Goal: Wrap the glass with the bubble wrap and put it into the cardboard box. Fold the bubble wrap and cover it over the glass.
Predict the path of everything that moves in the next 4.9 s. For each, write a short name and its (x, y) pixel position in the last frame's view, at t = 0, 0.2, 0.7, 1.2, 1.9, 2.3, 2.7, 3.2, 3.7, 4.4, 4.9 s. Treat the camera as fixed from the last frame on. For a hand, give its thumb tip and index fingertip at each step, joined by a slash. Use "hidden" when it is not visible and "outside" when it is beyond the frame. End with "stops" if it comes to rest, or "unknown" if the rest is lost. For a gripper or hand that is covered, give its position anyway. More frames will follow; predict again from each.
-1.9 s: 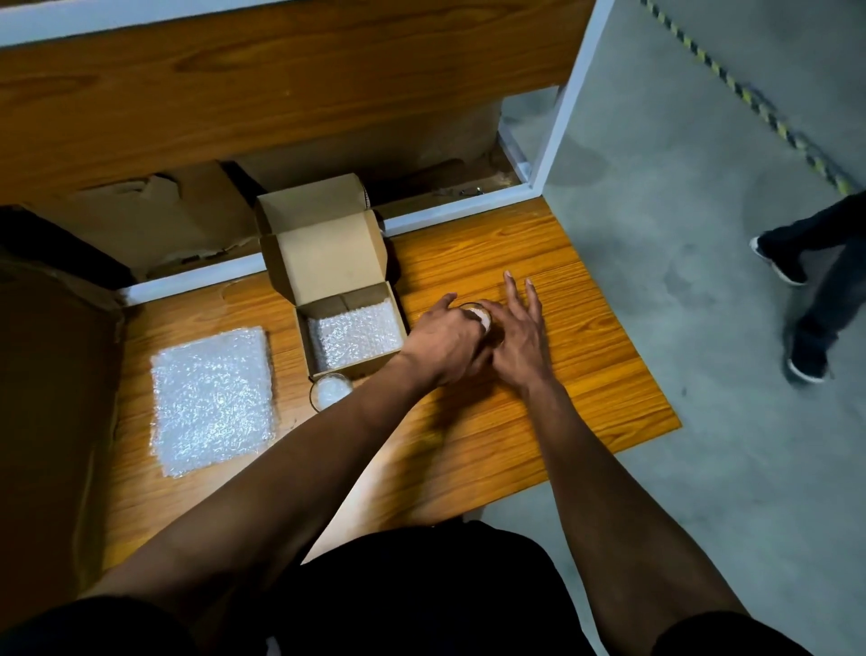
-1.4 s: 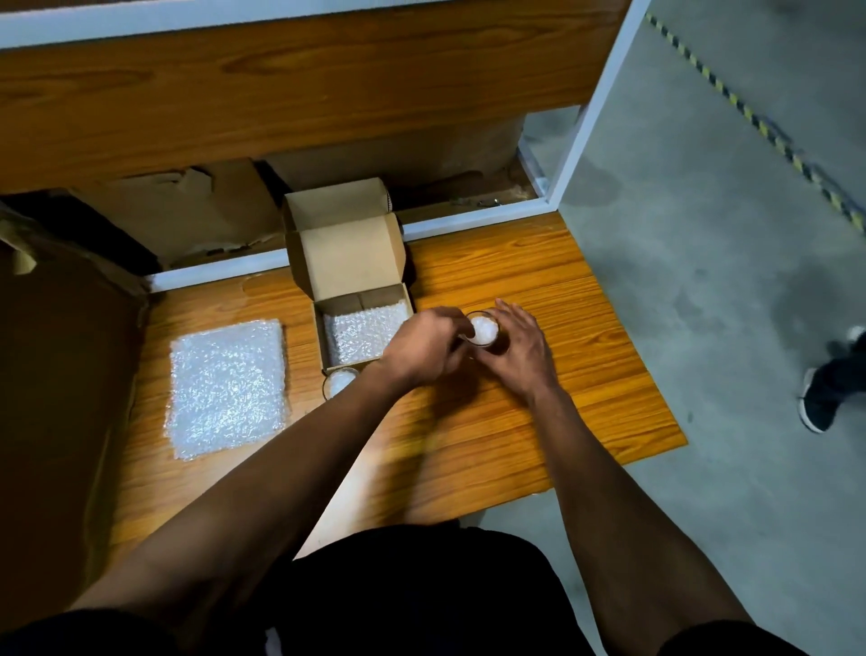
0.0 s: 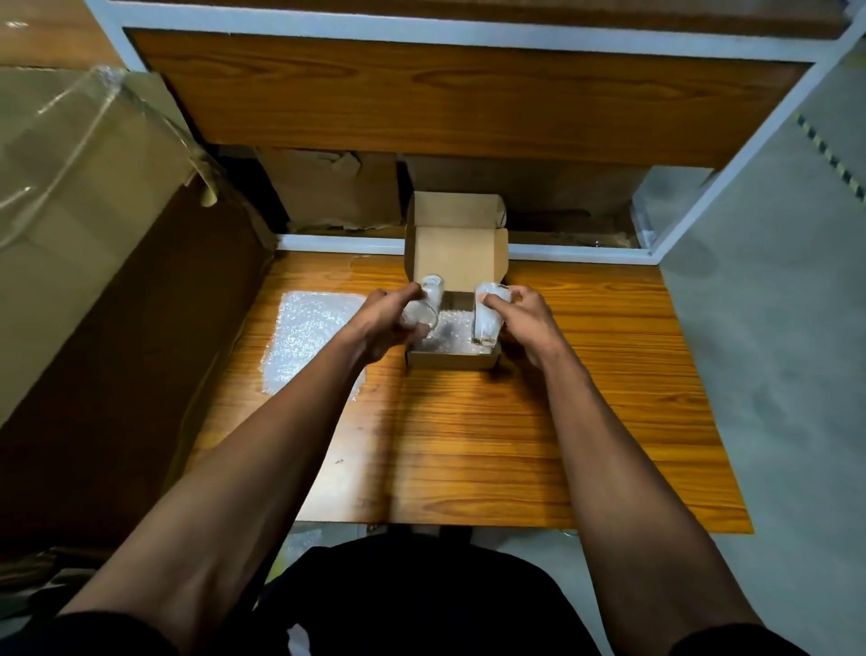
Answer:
small clear glass with white stuffing: (489, 312) (478, 316) (470, 321) (463, 322) (469, 328) (464, 329) (471, 325) stops
small clear glass with white stuffing: (424, 306) (427, 318) (430, 309) (442, 310) (444, 330) (436, 329) stops
bubble wrap sheet: (310, 335) (310, 335) (310, 335) (310, 335) (310, 335) (310, 335) (310, 335) (324, 339) (334, 341) (328, 318) (367, 325)
left hand: (427, 294)/(414, 302) (431, 321)/(428, 319) (442, 309)/(421, 297) (456, 315)/(420, 291) (446, 323)/(435, 298) (428, 314)/(419, 307) (339, 344)/(330, 327) (307, 338)/(281, 328) (322, 314)/(311, 292) (308, 297)/(314, 290) (341, 330)/(335, 315)
right hand: (479, 294)/(499, 291) (467, 299)/(487, 293) (455, 306)/(483, 296) (456, 314)/(475, 308) (468, 331)/(467, 301) (469, 332)/(472, 304) (405, 326)/(402, 315) (352, 355)/(370, 327) (371, 359)/(379, 321) (345, 311)/(366, 284) (399, 317)/(410, 305)

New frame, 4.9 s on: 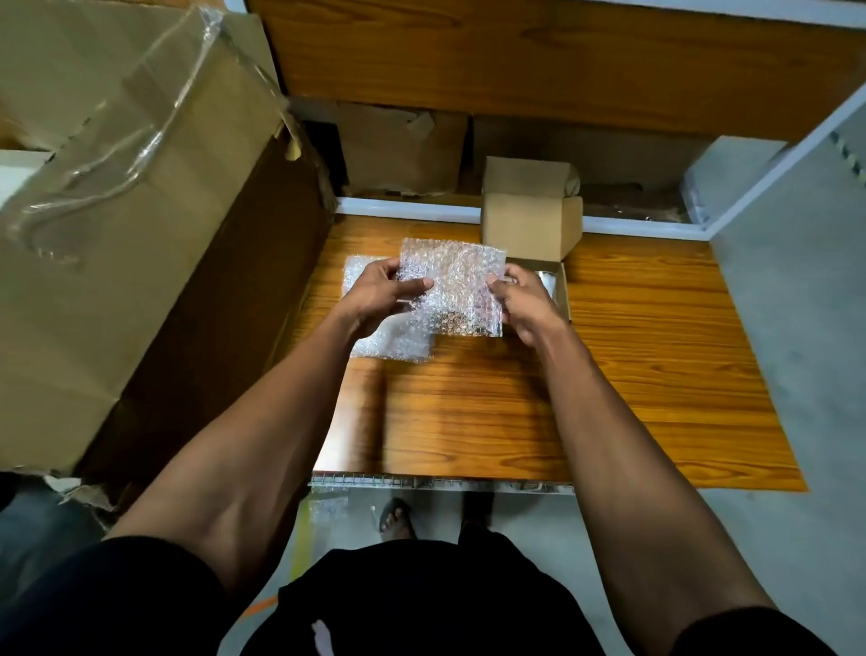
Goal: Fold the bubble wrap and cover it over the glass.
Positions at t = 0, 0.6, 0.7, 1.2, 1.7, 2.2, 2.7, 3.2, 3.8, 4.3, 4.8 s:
bubble wrap sheet: (452, 287) (470, 285) (491, 281) (549, 316) (554, 301) (561, 313) (557, 308) (559, 302) (552, 294) (546, 284) (546, 284)
left hand: (431, 290)/(415, 277) (478, 275)/(474, 272) (505, 275)/(500, 275) (544, 279)/(536, 235) (535, 274)/(516, 271) (516, 282)/(531, 283) (523, 288)/(519, 263) (518, 280)/(522, 275) (521, 257)/(523, 258) (525, 272)/(518, 262) (508, 272)/(522, 271)
right hand: (486, 280)/(491, 269) (518, 256)/(514, 271) (527, 236)/(503, 261) (546, 284)/(533, 282) (577, 299)/(580, 286) (590, 304)/(583, 286) (594, 281)/(575, 285) (579, 296)/(577, 282) (579, 294)/(575, 284) (567, 288)/(567, 271) (579, 287)/(570, 283)

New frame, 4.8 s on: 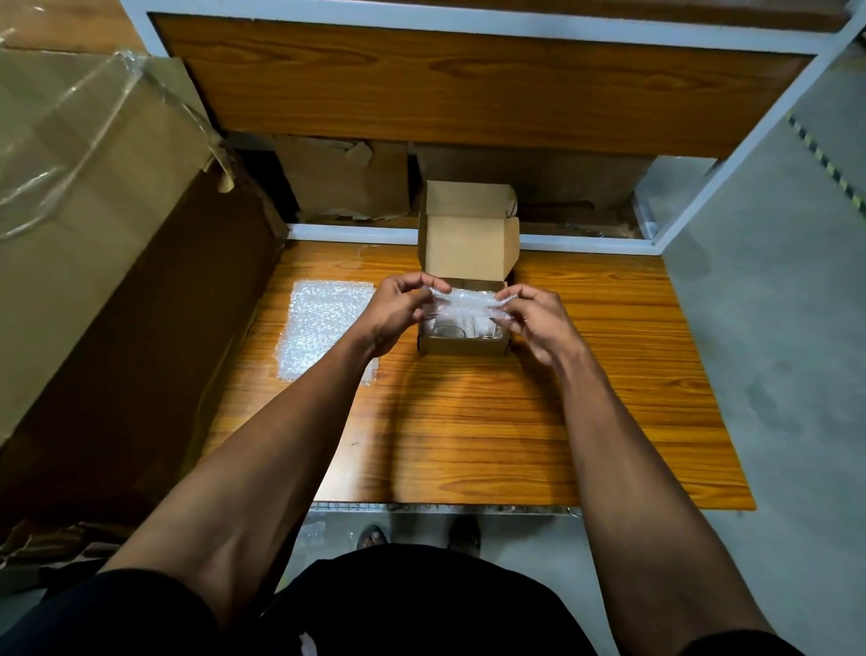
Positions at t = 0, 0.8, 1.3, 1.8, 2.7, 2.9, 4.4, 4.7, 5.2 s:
left hand: (434, 294)/(447, 293) (454, 294)/(438, 271) (464, 296)/(454, 285) (461, 296)/(457, 284) (463, 306)/(461, 287) (462, 300)/(461, 288) (469, 315)/(448, 290) (464, 319)/(460, 298) (466, 318)/(456, 304)
right hand: (506, 307)/(496, 303) (491, 323)/(485, 301) (494, 308)/(491, 299) (486, 307)/(488, 285) (484, 311)/(485, 284) (484, 313)/(487, 289) (467, 304)/(498, 284) (470, 307)/(492, 282) (471, 310)/(473, 291)

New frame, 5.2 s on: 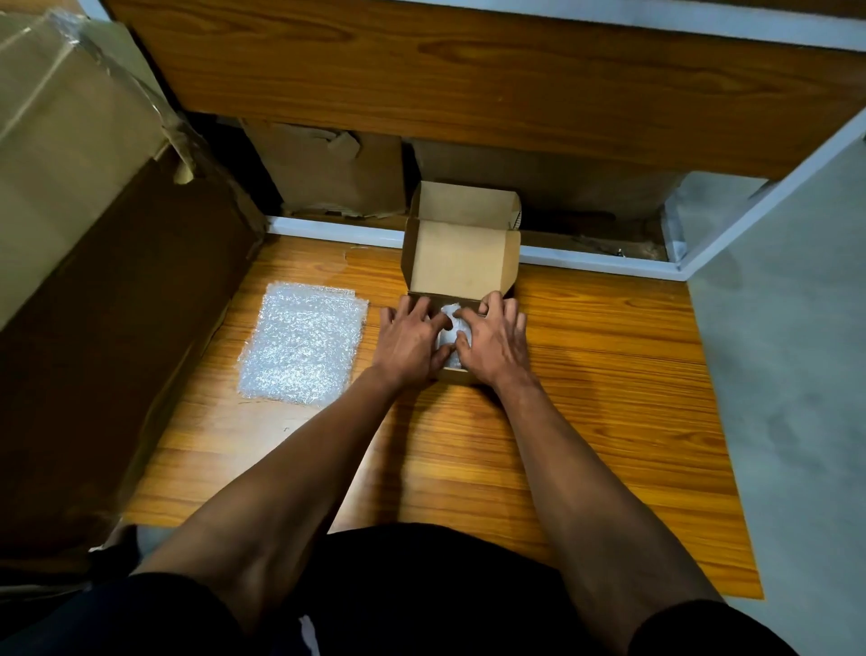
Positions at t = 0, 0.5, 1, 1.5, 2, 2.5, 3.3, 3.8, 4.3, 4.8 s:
bubble wrap sheet: (302, 342) (302, 342) (302, 342) (302, 342) (302, 342) (312, 345) (314, 337) (308, 344) (298, 330) (349, 283)
left hand: (450, 344)/(442, 325) (464, 359)/(452, 357) (453, 358)/(446, 347) (438, 358)/(441, 333) (338, 346)/(336, 326) (289, 329)/(282, 302) (301, 309)/(292, 299) (273, 302)/(275, 297) (250, 287)/(257, 293) (288, 288)/(287, 285)
right hand: (458, 335)/(462, 312) (480, 339)/(479, 315) (475, 341)/(492, 317) (479, 348)/(490, 325) (410, 337)/(408, 323) (338, 341)/(353, 307) (343, 316)/(359, 297) (348, 334)/(362, 319) (337, 302)/(356, 304) (374, 305)/(395, 285)

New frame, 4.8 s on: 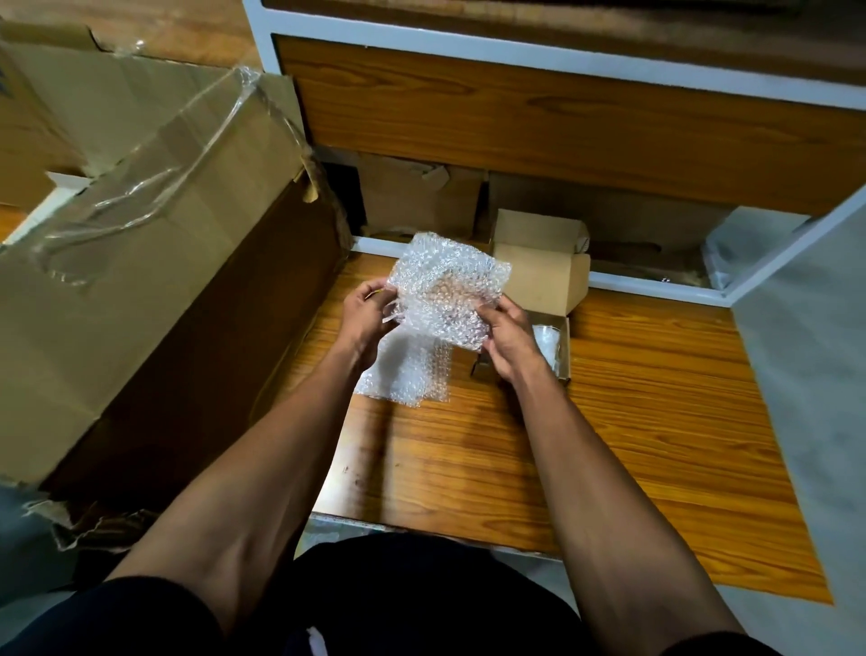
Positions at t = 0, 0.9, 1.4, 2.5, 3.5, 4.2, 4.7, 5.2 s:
bubble wrap sheet: (448, 289) (511, 304) (538, 323) (531, 303) (529, 305) (531, 308) (533, 305) (535, 291)
left hand: (393, 292)/(393, 289) (472, 296)/(474, 287) (481, 302)/(499, 300) (485, 284)/(490, 282) (475, 289)/(489, 289) (487, 299)/(492, 297) (503, 285)/(503, 283) (500, 273)/(510, 267)
right hand: (471, 308)/(483, 294) (547, 306)/(549, 294) (589, 312)/(581, 311) (580, 305)/(577, 297) (578, 312)/(567, 304) (569, 323)/(563, 310) (555, 316)/(558, 302) (546, 314)/(534, 304)

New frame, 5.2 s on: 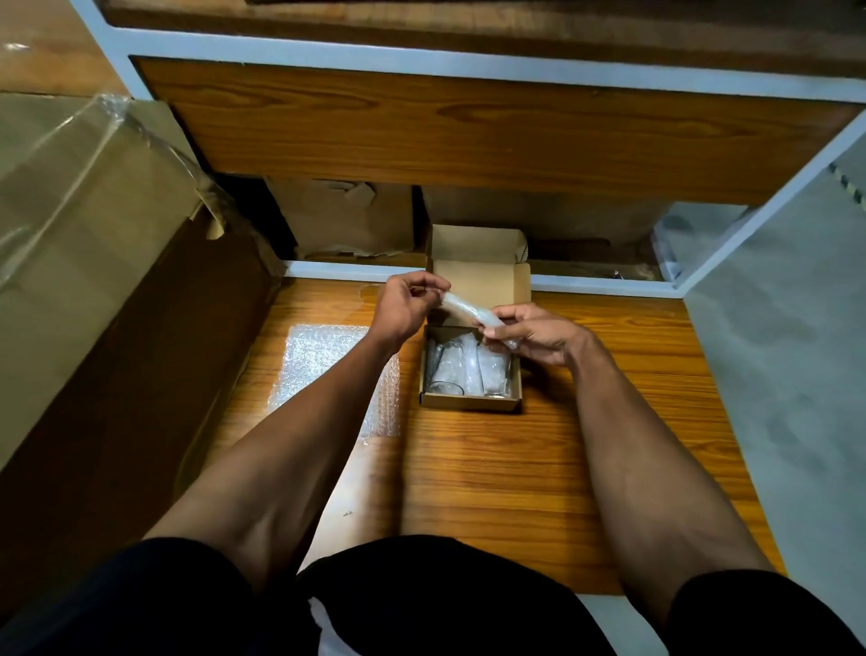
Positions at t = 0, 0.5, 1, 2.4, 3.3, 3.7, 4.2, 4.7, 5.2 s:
bubble wrap sheet: (474, 314) (476, 311) (483, 305) (439, 359) (434, 363) hidden hidden hidden hidden
bubble wrap sheet: (325, 368) (325, 368) (325, 368) (325, 368) (325, 368) (341, 382) (339, 372) (358, 341) (400, 334)
left hand: (437, 296)/(446, 289) (440, 286)/(450, 281) (465, 313)/(472, 302) (437, 354)/(428, 357) (413, 340)/(423, 335) (345, 372)/(339, 348) (353, 364)/(344, 355) (355, 324)/(342, 321) (389, 333)/(386, 326)
right hand: (487, 338)/(476, 326) (488, 326)/(472, 319) (485, 307)/(479, 294) (460, 371)/(450, 349) (466, 355)/(452, 344) (400, 346)/(388, 338) (381, 371)/(366, 336) (390, 314)/(390, 311) (446, 331)/(446, 321)

